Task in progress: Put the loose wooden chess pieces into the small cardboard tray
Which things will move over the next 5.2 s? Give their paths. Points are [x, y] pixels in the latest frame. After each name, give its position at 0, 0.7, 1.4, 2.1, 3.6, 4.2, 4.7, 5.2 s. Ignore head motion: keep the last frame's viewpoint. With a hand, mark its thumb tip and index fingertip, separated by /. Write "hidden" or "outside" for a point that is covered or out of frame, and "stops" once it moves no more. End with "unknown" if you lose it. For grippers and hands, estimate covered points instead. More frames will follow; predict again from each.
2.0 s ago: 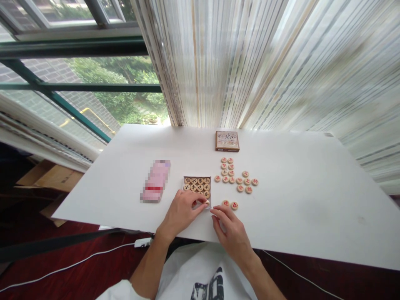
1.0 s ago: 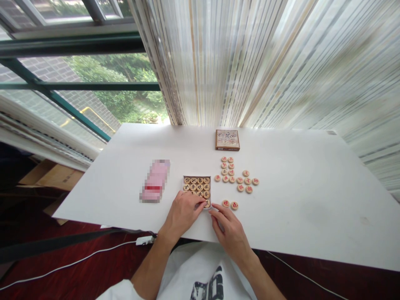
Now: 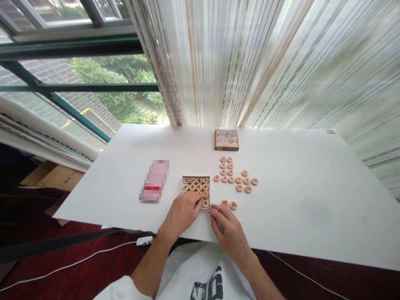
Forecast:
wooden chess piece with black character: [223, 172] [223, 172] [223, 172] [208, 166] [211, 213] [216, 211] [218, 211] [220, 213]
left hand: [201, 199]/[208, 197] [195, 192]/[199, 191] [225, 166]/[217, 168] [210, 165]/[203, 163] [211, 219]/[212, 207] [189, 196]/[188, 183] [189, 196]/[189, 184] [194, 191]/[191, 180]
right hand: [214, 218]/[207, 212] [215, 218]/[207, 213] [220, 219]/[214, 215] [221, 218]/[215, 214] [217, 216]/[213, 209] [220, 213]/[217, 207] stops

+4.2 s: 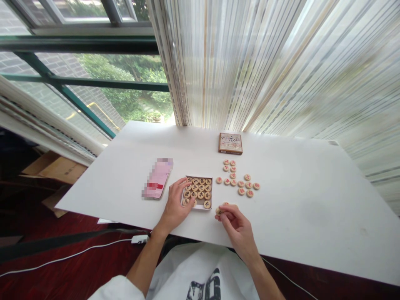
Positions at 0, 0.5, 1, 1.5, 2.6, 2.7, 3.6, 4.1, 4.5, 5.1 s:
wooden chess piece with black character: [219, 212] [221, 212] [222, 214] [214, 207] [213, 209] [213, 210] [198, 200] [197, 198] [201, 201] [201, 202]
left hand: [192, 196]/[192, 183] [192, 196]/[193, 184] [197, 191]/[195, 180] [211, 211]/[213, 203] [212, 215]/[215, 203] [212, 215]/[215, 204] [200, 202]/[200, 196] [200, 197]/[199, 196] [203, 202]/[206, 201] [201, 202]/[206, 201]
right hand: [223, 215]/[220, 208] [222, 217]/[221, 208] [220, 218]/[221, 208] [216, 212]/[214, 201] [216, 214]/[215, 206] [217, 213]/[215, 206] [216, 216]/[214, 212] [212, 218]/[206, 210] stops

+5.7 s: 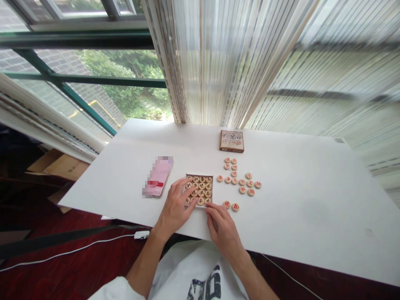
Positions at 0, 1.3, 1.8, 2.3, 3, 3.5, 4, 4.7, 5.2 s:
wooden chess piece with red character: [258, 184] [258, 184] [258, 184] [258, 184] [257, 183] [246, 178] [191, 176] [190, 179] [184, 174]
left hand: [196, 197]/[199, 187] [190, 204]/[184, 185] [192, 204]/[187, 183] [201, 203]/[192, 177] [201, 204]/[191, 176] [200, 202]/[188, 174] [187, 189]/[185, 173] [190, 183]/[190, 176] [185, 174]/[183, 171]
right hand: [210, 216]/[202, 211] [211, 208]/[206, 199] [229, 209]/[227, 199] [267, 198]/[266, 190] [259, 188]/[257, 183] [249, 185]/[248, 178] [193, 179]/[190, 175] [194, 185]/[191, 178] [219, 198]/[214, 192]

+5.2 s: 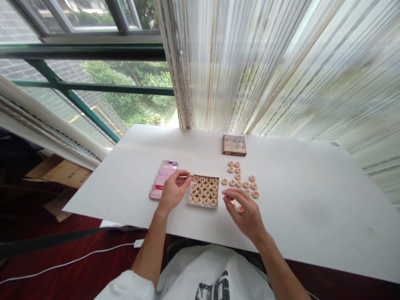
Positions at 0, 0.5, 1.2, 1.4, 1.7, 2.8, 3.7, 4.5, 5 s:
wooden chess piece with red character: [191, 177] [202, 178] [198, 175] stops
left hand: [192, 177]/[189, 174] [203, 180]/[204, 176] [198, 176]/[197, 172] [199, 178]/[199, 177] [198, 176]/[198, 172] [200, 179]/[199, 176] [198, 180]/[199, 174] stops
right hand: [227, 200]/[222, 194] [275, 208]/[272, 204] [273, 208]/[271, 204] [274, 208]/[272, 204] [273, 207]/[271, 204] [272, 207]/[272, 204] [271, 206]/[269, 203] [269, 208]/[266, 204] [251, 193]/[246, 187]

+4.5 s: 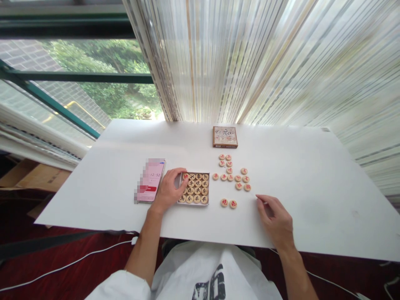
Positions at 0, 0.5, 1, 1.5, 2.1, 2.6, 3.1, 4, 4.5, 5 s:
small cardboard tray: [194, 188] [194, 188] [194, 188] [194, 188] [194, 188] [194, 188] [194, 192] [195, 207] stops
wooden chess piece with black character: [197, 198] [197, 198] [197, 198] [197, 198] [197, 198] [197, 198] [196, 203] [198, 219] hidden hidden
wooden chess piece with red character: [185, 177] [185, 175] [184, 175] [184, 175] [185, 175] [184, 176] [184, 178] [184, 194] stops
wooden chess piece with red character: [244, 171] [244, 171] [244, 171] [244, 170] [249, 165] [247, 167] [232, 187] [196, 200] [190, 194] [189, 193]
left hand: [187, 179]/[187, 171] [185, 179]/[188, 172] [185, 179]/[187, 173] [185, 179]/[187, 171] [185, 179]/[186, 171] [180, 182]/[182, 169] [178, 189]/[183, 174] [183, 201]/[185, 190] [183, 198]/[186, 191] [182, 198]/[185, 191]
right hand: [260, 202]/[257, 197] [241, 189]/[236, 182] [248, 157]/[242, 153] [244, 169]/[244, 167] [248, 165]/[249, 163] [245, 170]/[244, 163] [234, 193]/[232, 183] [196, 203]/[197, 201] [191, 198]/[191, 198] [194, 197]/[191, 196]

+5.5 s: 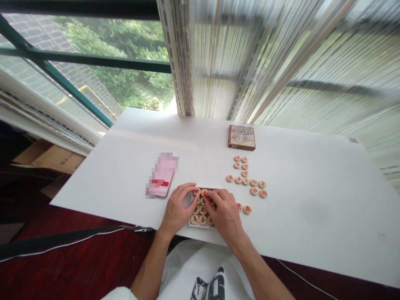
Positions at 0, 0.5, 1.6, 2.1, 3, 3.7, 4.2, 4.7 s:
wooden chess piece with red character: [262, 184] [262, 184] [262, 184] [262, 184] [267, 181] [242, 206] [220, 215] [218, 210]
left hand: [196, 195]/[198, 189] [196, 196]/[199, 190] [194, 197]/[196, 187] [203, 197]/[204, 188] [203, 195]/[206, 190] [215, 209]/[216, 201] [221, 218]/[220, 210] [217, 216]/[218, 202]
right hand: [207, 197]/[204, 197] [209, 197]/[205, 195] [274, 195]/[275, 189] [269, 192]/[270, 185] [264, 183]/[265, 178] [240, 211]/[241, 201] [219, 223]/[220, 216] [223, 217]/[221, 212]

